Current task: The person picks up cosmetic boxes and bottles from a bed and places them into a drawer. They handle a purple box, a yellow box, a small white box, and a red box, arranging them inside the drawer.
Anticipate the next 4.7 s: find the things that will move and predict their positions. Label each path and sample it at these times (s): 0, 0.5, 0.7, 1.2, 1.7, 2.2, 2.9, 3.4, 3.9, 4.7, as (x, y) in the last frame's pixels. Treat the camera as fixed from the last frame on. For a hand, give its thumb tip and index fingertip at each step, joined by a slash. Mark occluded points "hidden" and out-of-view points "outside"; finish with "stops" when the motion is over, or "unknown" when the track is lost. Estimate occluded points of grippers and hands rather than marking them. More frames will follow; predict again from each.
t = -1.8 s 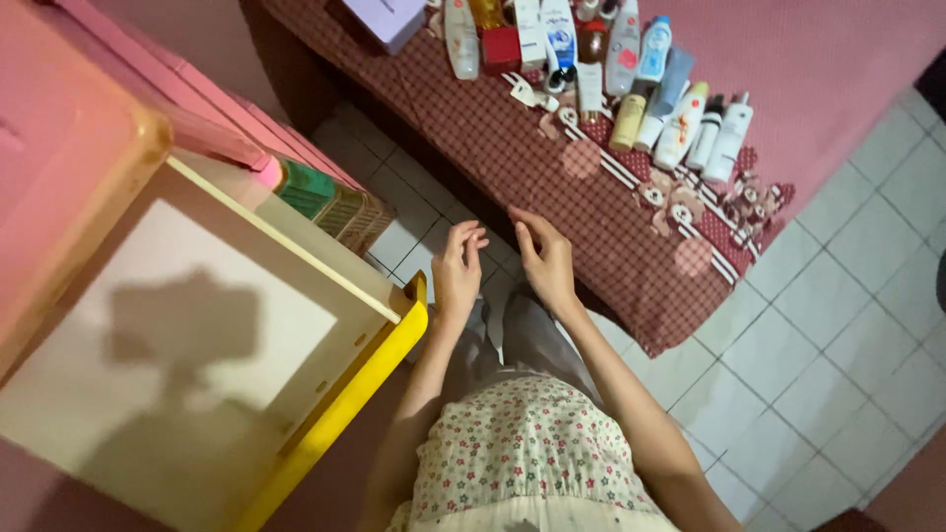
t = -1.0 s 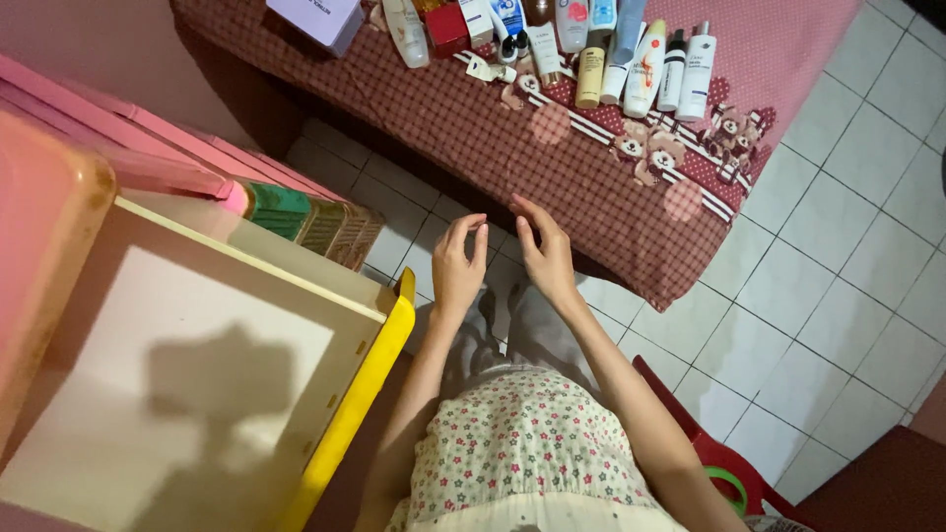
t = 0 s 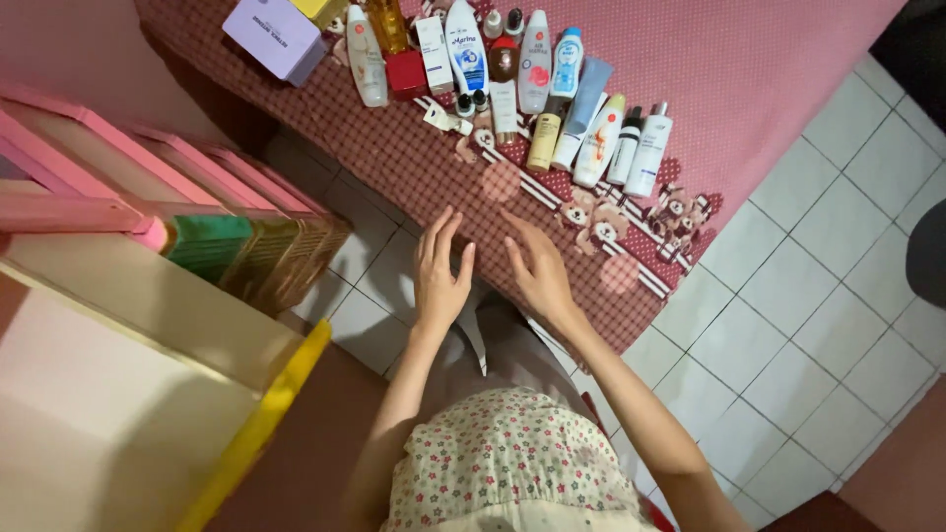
left hand: (471, 243)/(463, 214) (491, 233)/(481, 206) (487, 227)/(478, 200) (471, 208)/(465, 180) (460, 197)/(456, 169) (466, 190)/(462, 159) (525, 182)/(524, 152) (559, 185)/(558, 157) (563, 188)/(564, 158) (563, 158)/(564, 133)
right hand: (506, 242)/(502, 212) (521, 230)/(514, 204) (520, 228)/(513, 202) (504, 214)/(499, 190) (491, 204)/(490, 179) (494, 189)/(493, 162) (564, 187)/(565, 163) (605, 191)/(610, 163) (617, 189)/(619, 161) (616, 170)/(620, 147)

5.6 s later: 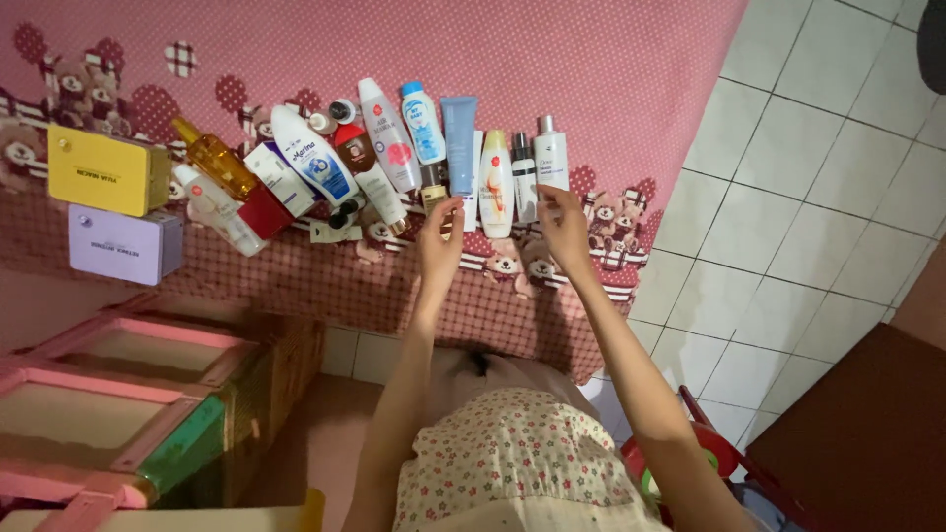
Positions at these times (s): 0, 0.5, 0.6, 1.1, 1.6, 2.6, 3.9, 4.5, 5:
left hand: (460, 212)/(461, 199) (459, 218)/(460, 205) (459, 223)/(459, 209) (445, 241)/(444, 226) (453, 235)/(452, 221) (408, 229)/(403, 213) (481, 159)/(500, 133) (481, 154)/(497, 137) (475, 171)/(488, 146)
right hand: (539, 204)/(538, 186) (540, 214)/(539, 193) (537, 217)/(534, 195) (536, 234)/(533, 215) (540, 231)/(538, 212) (473, 226)/(464, 205) (506, 233)/(514, 230) (507, 228)/(513, 220) (499, 230)/(508, 221)

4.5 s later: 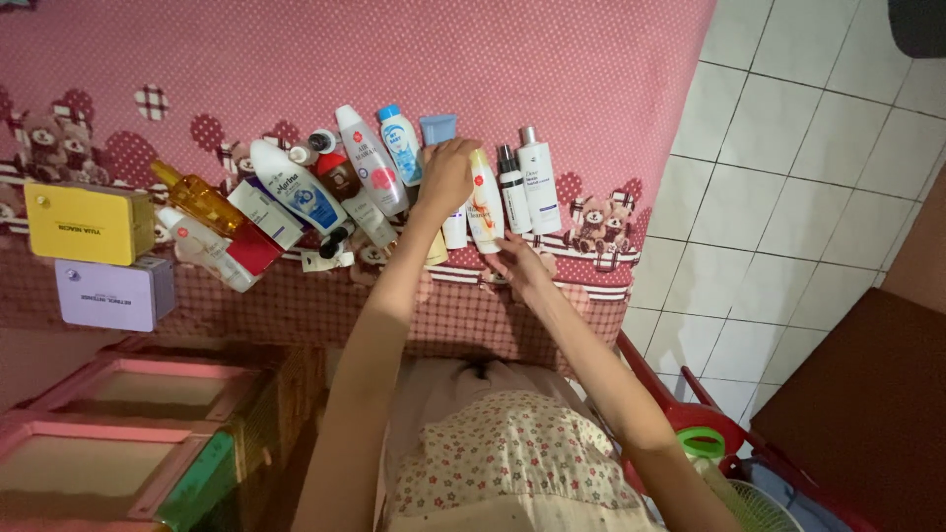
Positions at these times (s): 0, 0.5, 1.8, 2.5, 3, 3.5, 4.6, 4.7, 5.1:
white lotion bottle with yellow cap: (485, 201) (481, 211) (468, 256) (432, 335) (426, 326) (480, 241) (482, 208) stops
left hand: (465, 166)/(480, 147) (462, 184)/(472, 159) (467, 273)/(440, 236) (433, 352)/(399, 321) (431, 346)/(405, 319) (474, 261)/(460, 243) (471, 245)/(462, 227) (462, 250)/(451, 232) (391, 289)/(367, 283)
right hand: (498, 237)/(504, 227) (490, 240)/(499, 228) (490, 294)/(488, 268) (467, 365)/(453, 336) (462, 370)/(447, 331) (500, 297)/(500, 251) (500, 260)/(495, 239) (494, 263)/(489, 244) (438, 284)/(433, 272)

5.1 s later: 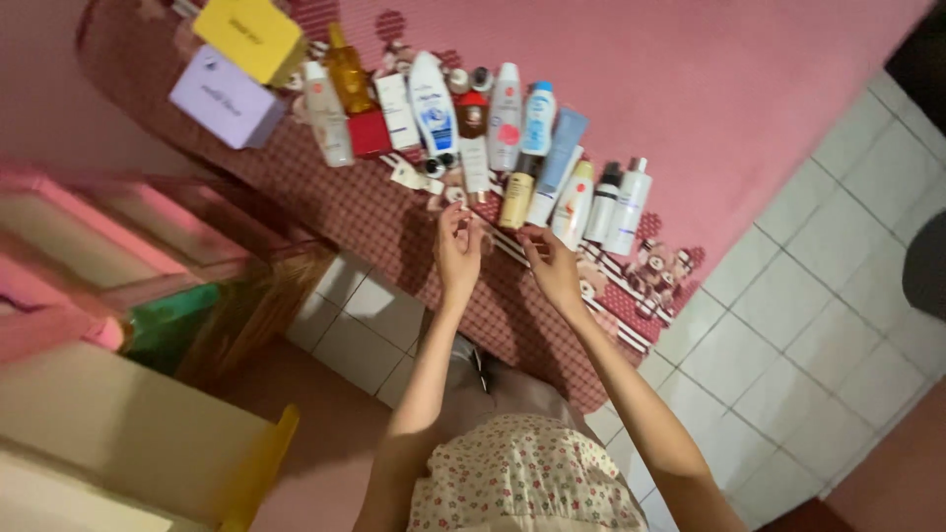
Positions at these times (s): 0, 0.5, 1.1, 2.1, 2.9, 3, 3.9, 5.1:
purple box: (226, 98) (226, 98) (226, 98) (236, 129) (282, 216) (290, 237) (344, 420) outside
left hand: (478, 225)/(462, 207) (329, 171)/(315, 164) (231, 143)/(223, 141) (240, 163)/(254, 176) (283, 248)/(287, 260) (285, 271)/(288, 284) (288, 445)/(287, 408) outside
right hand: (523, 239)/(521, 230) (396, 173)/(396, 167) (285, 107)/(287, 95) (268, 128)/(282, 123) (318, 230)/(324, 215) (335, 246)/(336, 229) (393, 412)/(395, 381) outside

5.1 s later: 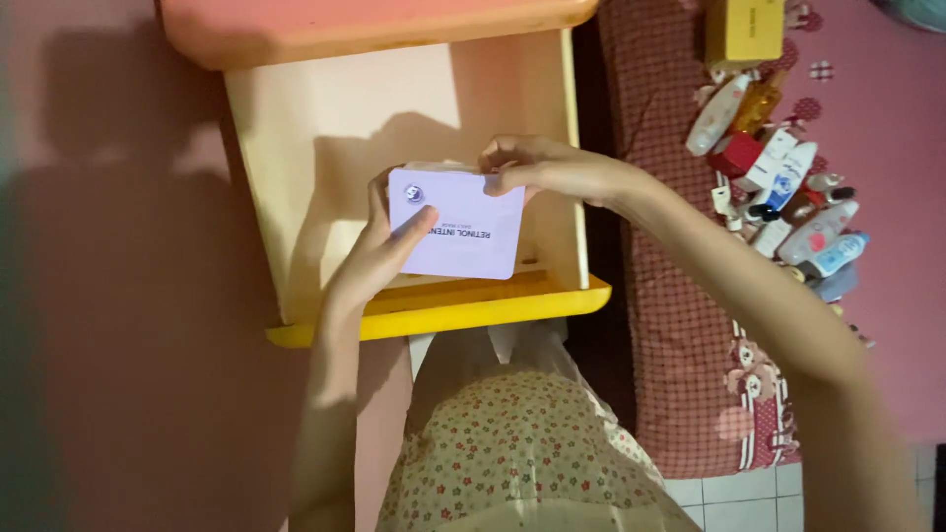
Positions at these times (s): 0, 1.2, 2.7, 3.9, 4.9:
purple box: (455, 223) (466, 261) (507, 260) (507, 249) (500, 241)
left hand: (435, 210)/(408, 170) (460, 264)/(428, 222) (476, 269)/(467, 244) (473, 248)/(466, 241) (465, 269)/(463, 212)
right hand: (485, 187)/(477, 177) (457, 262)/(438, 219) (509, 232)/(514, 226) (514, 206)/(532, 206) (523, 258)/(493, 205)

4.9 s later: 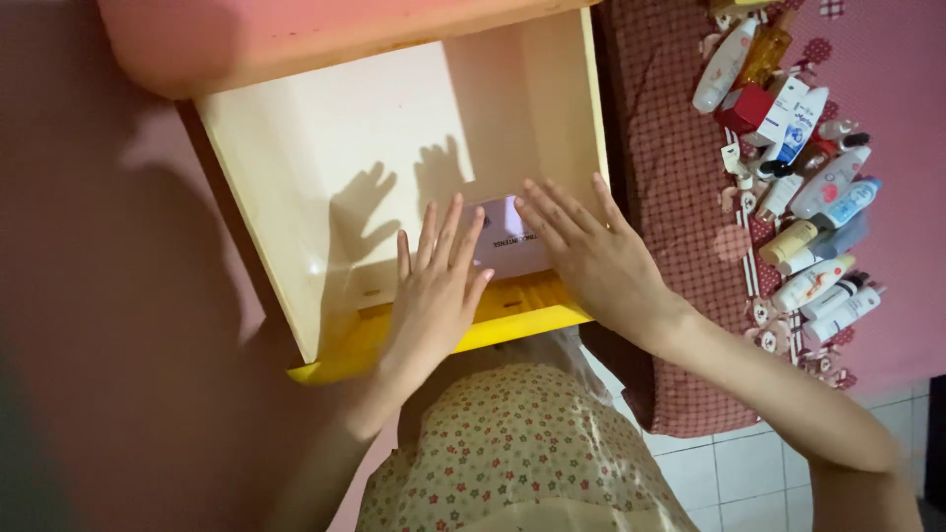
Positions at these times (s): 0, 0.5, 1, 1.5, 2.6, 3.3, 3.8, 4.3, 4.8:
yellow box: (743, 4) (743, 4) (743, 4) (743, 4) (743, 4) (743, 4) outside outside outside
left hand: (490, 272)/(481, 211) (543, 281)/(543, 220) (685, 277)/(702, 211) (787, 268)/(797, 214) (817, 38)/outside outside outside outside outside/(669, 2)
right hand: (552, 254)/(516, 202) (589, 273)/(577, 220) (727, 264)/(737, 203) (805, 265)/(826, 207) (865, 105)/(885, 52) (779, 13)/(774, 12) (742, 19)/(734, 25) (740, 12)/(737, 22) outside/(740, 4)

